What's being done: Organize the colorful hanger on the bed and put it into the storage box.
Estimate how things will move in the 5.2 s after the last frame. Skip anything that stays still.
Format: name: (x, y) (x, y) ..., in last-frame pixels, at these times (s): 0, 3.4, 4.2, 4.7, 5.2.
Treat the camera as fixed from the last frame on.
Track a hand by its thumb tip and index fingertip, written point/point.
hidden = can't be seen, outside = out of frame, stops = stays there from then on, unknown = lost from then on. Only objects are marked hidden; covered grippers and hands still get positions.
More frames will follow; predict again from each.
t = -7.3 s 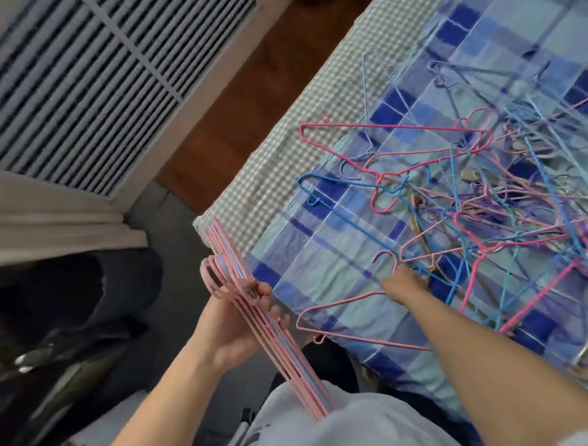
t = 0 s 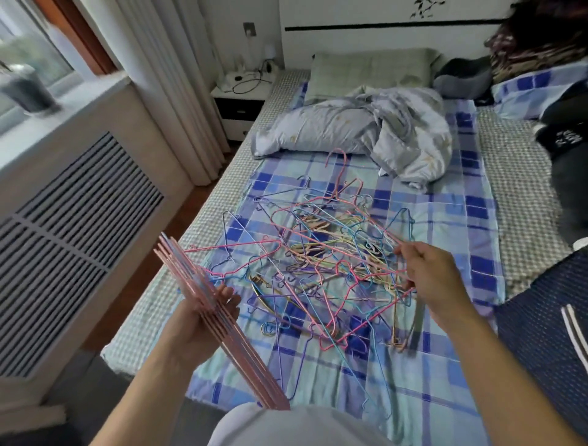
bundle of light pink hangers: (221, 322) (187, 265) (274, 302) outside outside
left hand: (213, 288)/(225, 286) (174, 230)/(176, 228) (265, 271)/(266, 270) outside outside
right hand: (409, 245)/(395, 253) (218, 216)/(209, 208) (258, 306)/(273, 301) outside outside

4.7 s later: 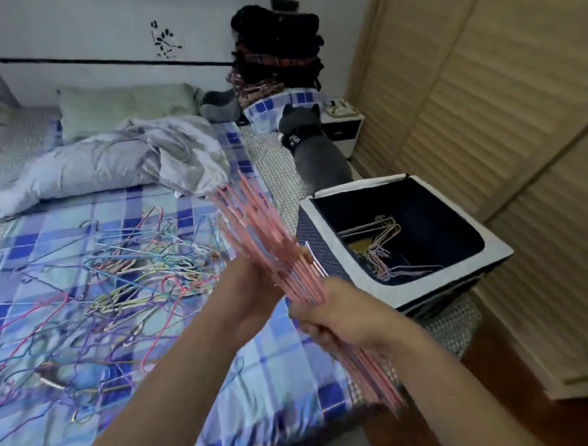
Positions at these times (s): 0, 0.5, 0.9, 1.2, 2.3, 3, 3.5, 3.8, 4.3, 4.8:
bundle of light pink hangers: (299, 280) (456, 221) (418, 213) (391, 230) (370, 230) (352, 229) hidden hidden hidden hidden
teal hanger: hidden hidden hidden (171, 412) (171, 412) (171, 412) (171, 412) (165, 417) outside (97, 364)
hot pink hanger: (170, 313) (170, 313) (170, 313) (170, 313) (170, 313) (170, 313) (170, 313) (186, 307) (179, 309) (143, 289)
left hand: (274, 244)/(293, 241) (303, 250)/(312, 250) (342, 223)/(345, 223) (353, 246)/(358, 242) (344, 269)/(346, 267) outside/(206, 440) outside (137, 439)/(142, 437) outside (85, 316)/(93, 311)
right hand: (293, 303)/(305, 310) (462, 237)/(471, 239) (435, 232)/(442, 229) (407, 242)/(415, 241) (398, 213)/(390, 212) (261, 325)/(257, 334) (186, 377)/(181, 370) (171, 320)/(177, 316) (169, 319)/(170, 317) (160, 291)/(156, 293)

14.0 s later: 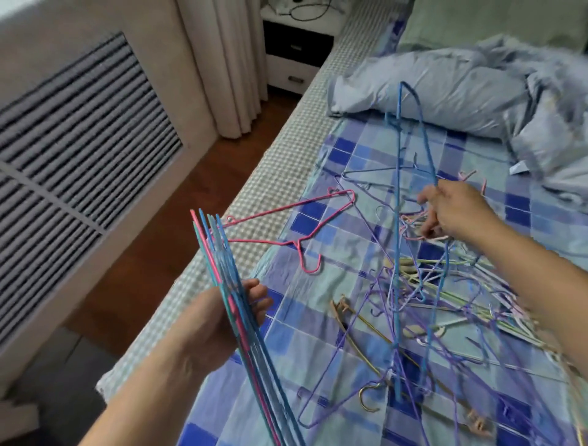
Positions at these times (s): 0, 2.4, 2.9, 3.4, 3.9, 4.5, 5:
bundle of blue and pink hangers: (243, 326) hidden (379, 277) (379, 283) (376, 266) (482, 373) outside
pale blue hanger: hidden (436, 234) (407, 251) (385, 261) hidden hidden hidden
right hand: (424, 195)/(416, 206) (415, 262)/(415, 265) (431, 316)/(423, 300) (430, 299)/(421, 297) (376, 270)/(387, 219) (534, 343)/(517, 236) outside

